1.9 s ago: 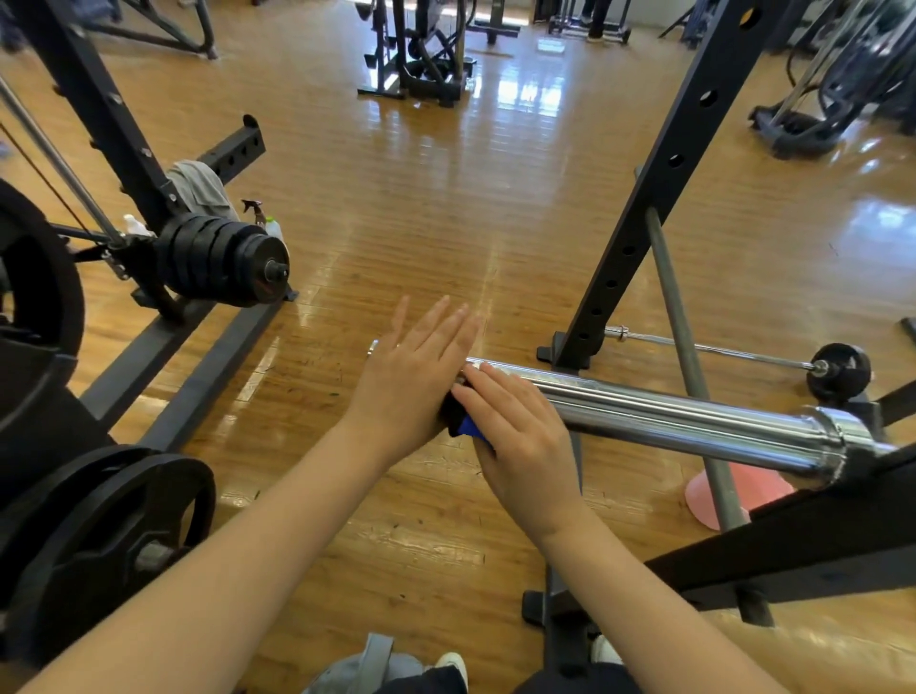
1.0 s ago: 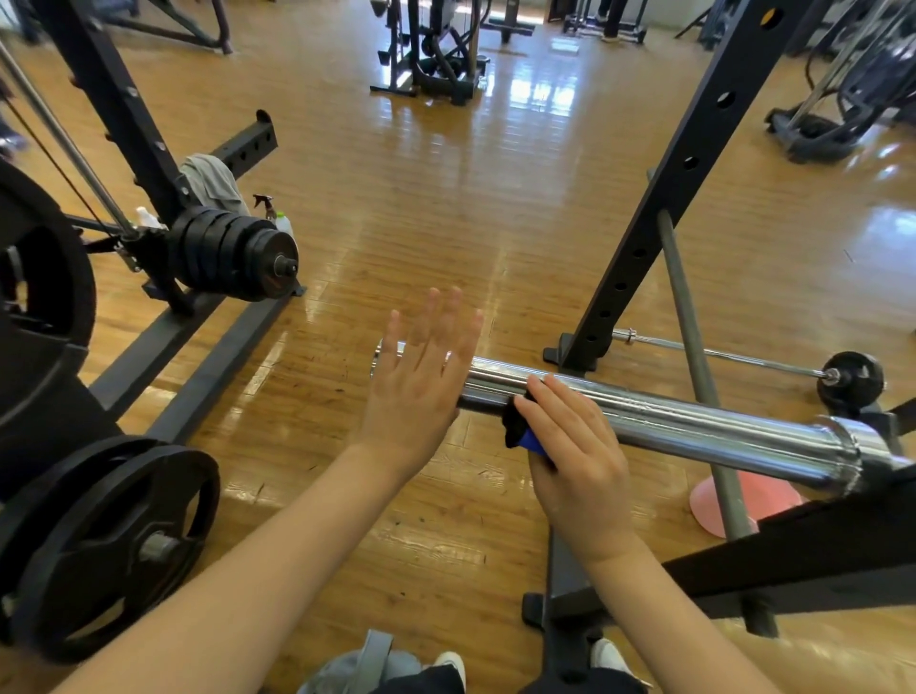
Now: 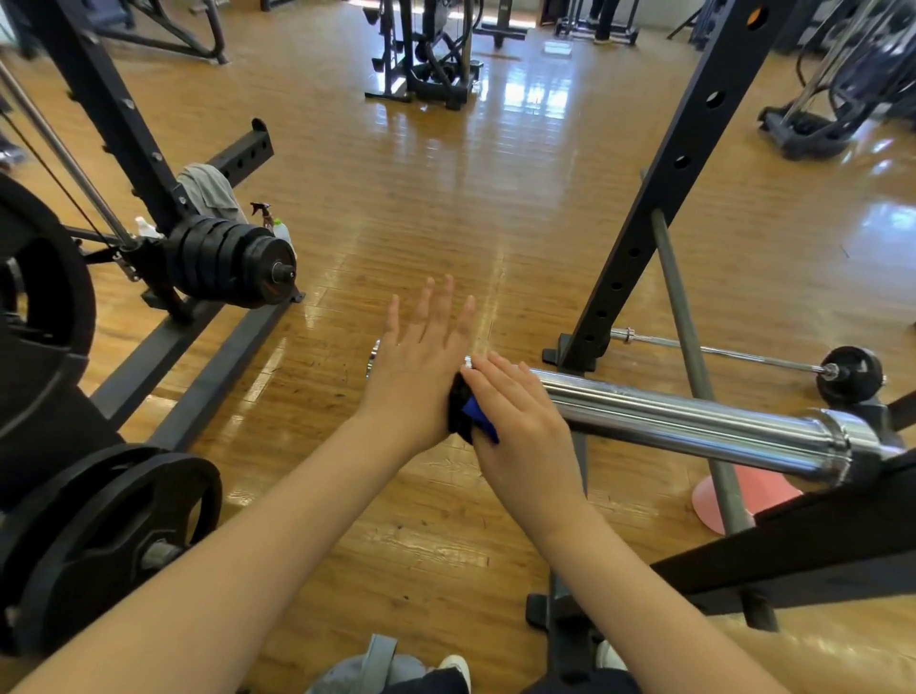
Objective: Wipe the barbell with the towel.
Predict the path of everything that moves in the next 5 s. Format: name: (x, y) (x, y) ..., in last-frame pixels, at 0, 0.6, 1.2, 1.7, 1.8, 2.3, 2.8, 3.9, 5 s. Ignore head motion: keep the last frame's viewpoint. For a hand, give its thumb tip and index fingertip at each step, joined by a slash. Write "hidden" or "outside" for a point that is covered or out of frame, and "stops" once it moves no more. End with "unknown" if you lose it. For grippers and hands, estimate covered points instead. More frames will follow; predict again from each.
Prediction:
blue and black cleaning cloth: (471, 412) (497, 427) (486, 407) (508, 410) (477, 409) (496, 410) (540, 414) (527, 423) (542, 431)
left hand: (466, 379)/(467, 282) (420, 380)/(481, 287) (435, 383)/(448, 345) (435, 365)/(447, 333) (440, 361)/(447, 338) (477, 382)/(487, 327) (447, 415)/(473, 349) (469, 385)/(499, 297) (471, 390)/(488, 337)
right hand: (485, 426)/(470, 366) (505, 443)/(498, 379) (496, 424)/(492, 364) (517, 428)/(518, 365) (494, 430)/(489, 367) (506, 421)/(503, 365) (542, 433)/(542, 372) (537, 435)/(529, 380) (563, 440)/(546, 386)

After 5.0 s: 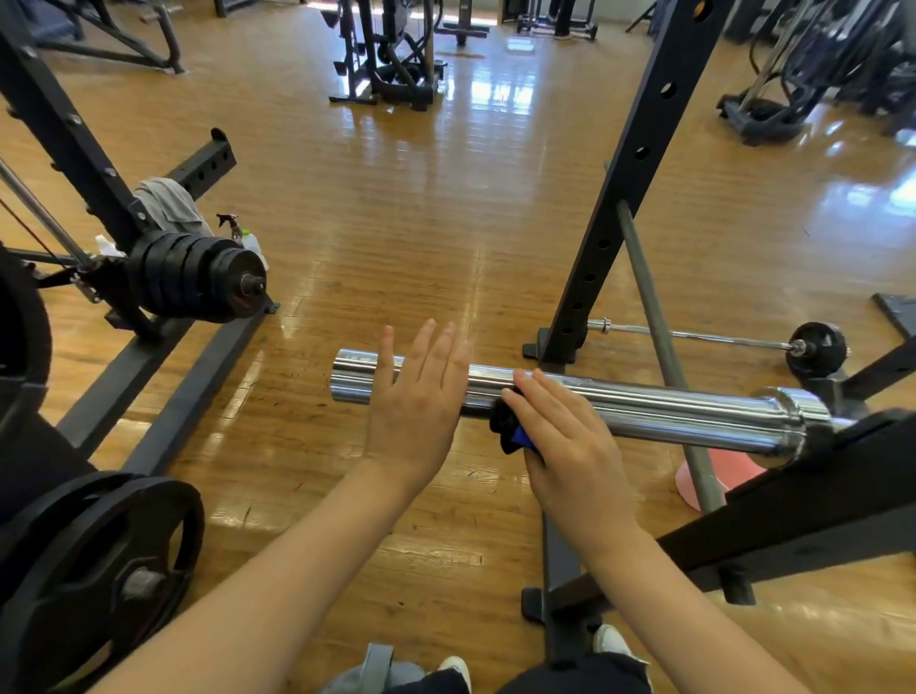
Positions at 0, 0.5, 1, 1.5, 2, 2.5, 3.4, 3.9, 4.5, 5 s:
blue and black cleaning cloth: (511, 428) (496, 410) (507, 419) (495, 400) (516, 417) (529, 424) (475, 422) (475, 419) (500, 427) (479, 416)
left hand: (441, 391)/(453, 338) (445, 390)/(451, 337) (433, 411)/(444, 352) (466, 399)/(474, 320) (456, 408)/(471, 319) (438, 418)/(455, 330) (464, 405)/(478, 310) (449, 389)/(462, 331) (445, 378)/(469, 329) (438, 411)/(459, 324)
right hand: (532, 435)/(512, 383) (489, 442)/(504, 374) (521, 425)/(508, 376) (483, 406)/(502, 361) (536, 426)/(527, 377) (547, 420)/(534, 376) (507, 416)/(484, 376) (499, 414)/(478, 371) (528, 420)/(508, 375) (506, 425)/(488, 373)

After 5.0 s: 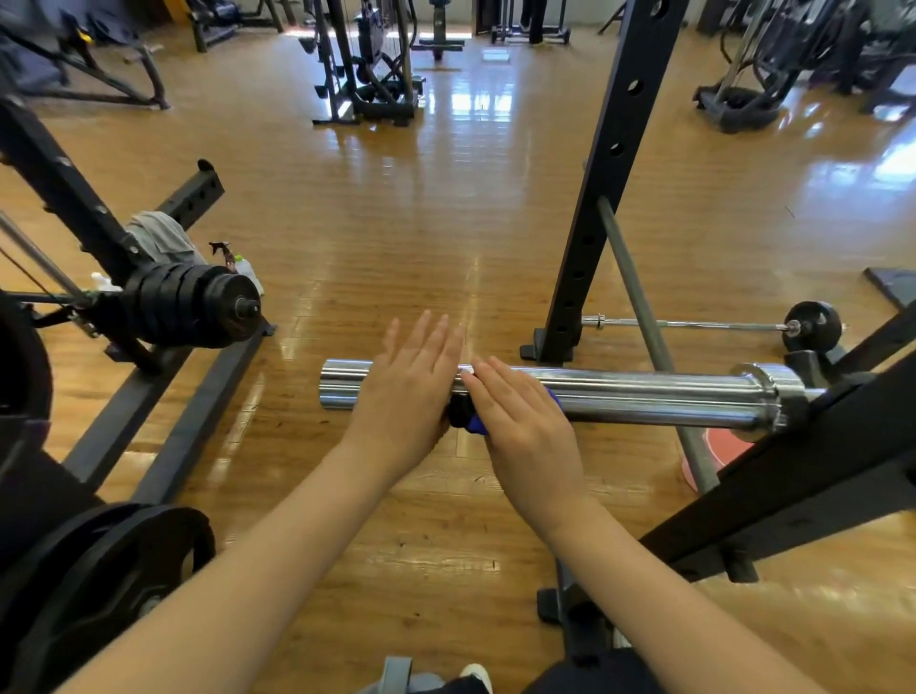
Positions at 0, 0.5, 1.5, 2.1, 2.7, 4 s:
blue and black cleaning cloth: (467, 415) (466, 413) (514, 420) (523, 419) (510, 413) (505, 400)
chrome barbell: (578, 396) (576, 395) (596, 396) stops
left hand: (427, 413)/(441, 327) (455, 392)/(472, 316) (435, 433)/(453, 326) (432, 414)/(457, 322) (463, 397)/(471, 313) (456, 410)/(467, 331)
right hand: (494, 422)/(472, 372) (486, 422)/(472, 369) (531, 429)/(516, 372) (538, 424)/(529, 368) (514, 409)/(502, 362) (496, 394)/(500, 345)

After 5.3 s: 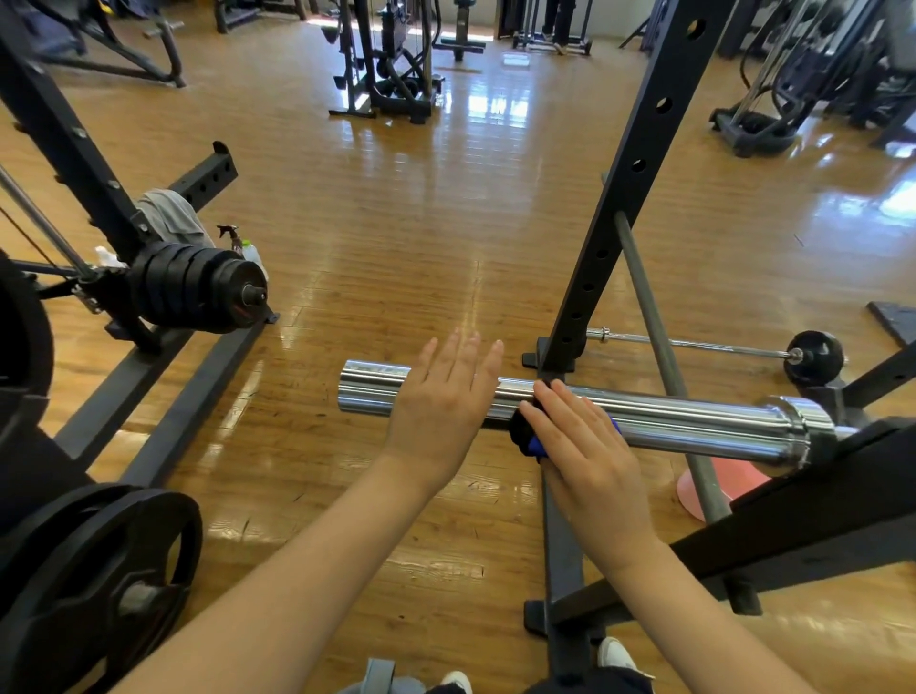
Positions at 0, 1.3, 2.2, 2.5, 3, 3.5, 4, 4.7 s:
blue and black cleaning cloth: (528, 436) (547, 438) (555, 439) (498, 432) (539, 432) (557, 440) (538, 441) (537, 442)
chrome barbell: (621, 416) (634, 418) (639, 418) (604, 416) (634, 419) (656, 420) (638, 419) (637, 420)
left hand: (459, 395)/(480, 349) (444, 416)/(466, 341) (436, 421)/(462, 341) (455, 409)/(481, 322) (443, 410)/(466, 348) (457, 414)/(490, 329) (451, 414)/(482, 344) (447, 410)/(472, 352)
right hand: (545, 439)/(529, 391) (566, 440)/(553, 390) (568, 451)/(562, 396) (520, 431)/(503, 385) (556, 446)/(548, 386) (582, 438)/(567, 389) (565, 431)/(545, 387) (565, 437)/(539, 396)

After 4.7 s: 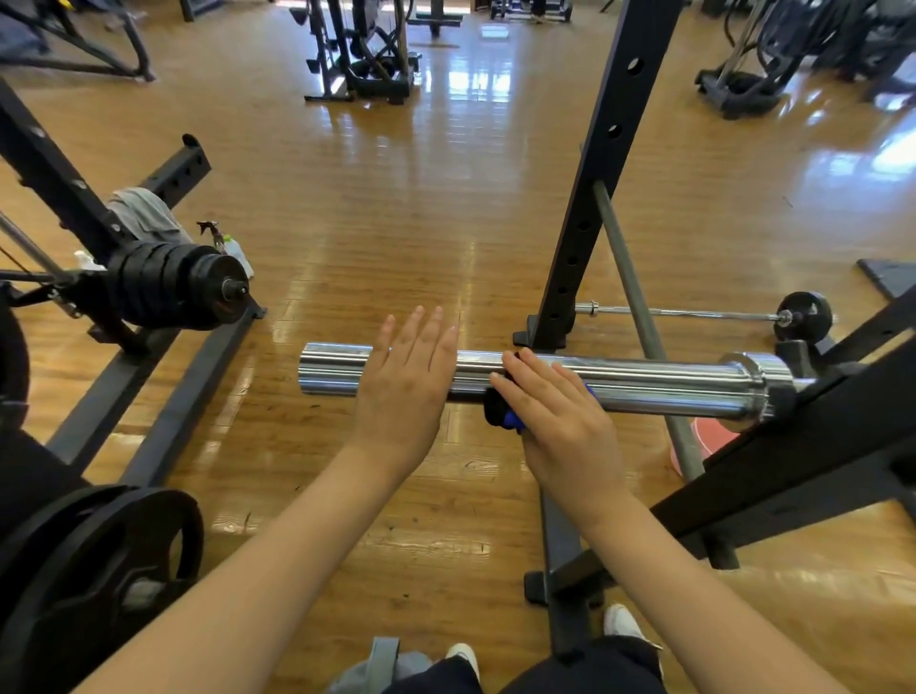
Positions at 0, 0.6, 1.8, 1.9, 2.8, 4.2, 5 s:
blue and black cleaning cloth: (502, 412) (505, 371) (516, 391) (485, 390) (540, 400) (537, 387) (573, 403)
chrome barbell: (603, 385) (614, 385) (616, 385) (593, 384) (628, 384) (625, 386) (546, 380)
left hand: (416, 388)/(435, 328) (416, 394)/(434, 336) (430, 394)/(451, 297) (430, 403)/(447, 312) (437, 382)/(451, 335) (465, 390)/(485, 306) (453, 370)/(473, 322)
right hand: (530, 405)/(502, 366) (526, 408)/(524, 365) (524, 385)/(515, 349) (502, 388)/(492, 354) (544, 401)/(540, 357) (535, 377)/(533, 342) (584, 387)/(572, 356)

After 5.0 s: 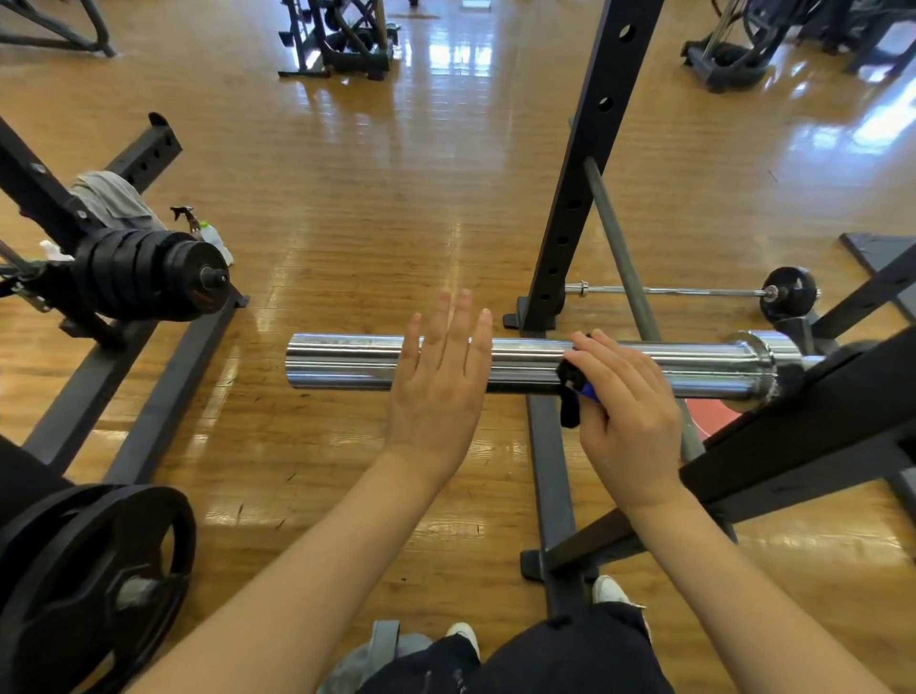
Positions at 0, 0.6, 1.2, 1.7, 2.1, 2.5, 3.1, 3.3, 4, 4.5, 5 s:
blue and black cleaning cloth: (577, 389) (550, 400) (561, 398) (555, 404) (517, 388) (531, 397) (536, 400) (561, 397) (589, 392) (544, 403) (551, 363)
chrome barbell: (548, 366) (528, 365) (539, 366) (533, 365) (603, 367) (512, 363) (512, 364) (536, 364) (553, 367) (521, 365) (514, 365)
left hand: (451, 358)/(469, 307) (461, 386)/(488, 295) (456, 393)/(478, 321) (482, 378)/(508, 294) (451, 381)/(465, 314) (479, 386)/(499, 302) (461, 376)/(484, 316) (490, 389)/(501, 339) (485, 377)/(507, 284) (461, 396)/(481, 292) (478, 389)/(511, 269)
right hand: (588, 372)/(575, 340) (565, 383)/(549, 344) (573, 386)/(564, 337) (569, 391)/(555, 347) (515, 393)/(497, 352) (539, 381)/(531, 336) (547, 387)/(530, 343) (573, 381)/(560, 335) (602, 372)/(594, 327) (555, 386)/(548, 341) (553, 331)/(556, 294)

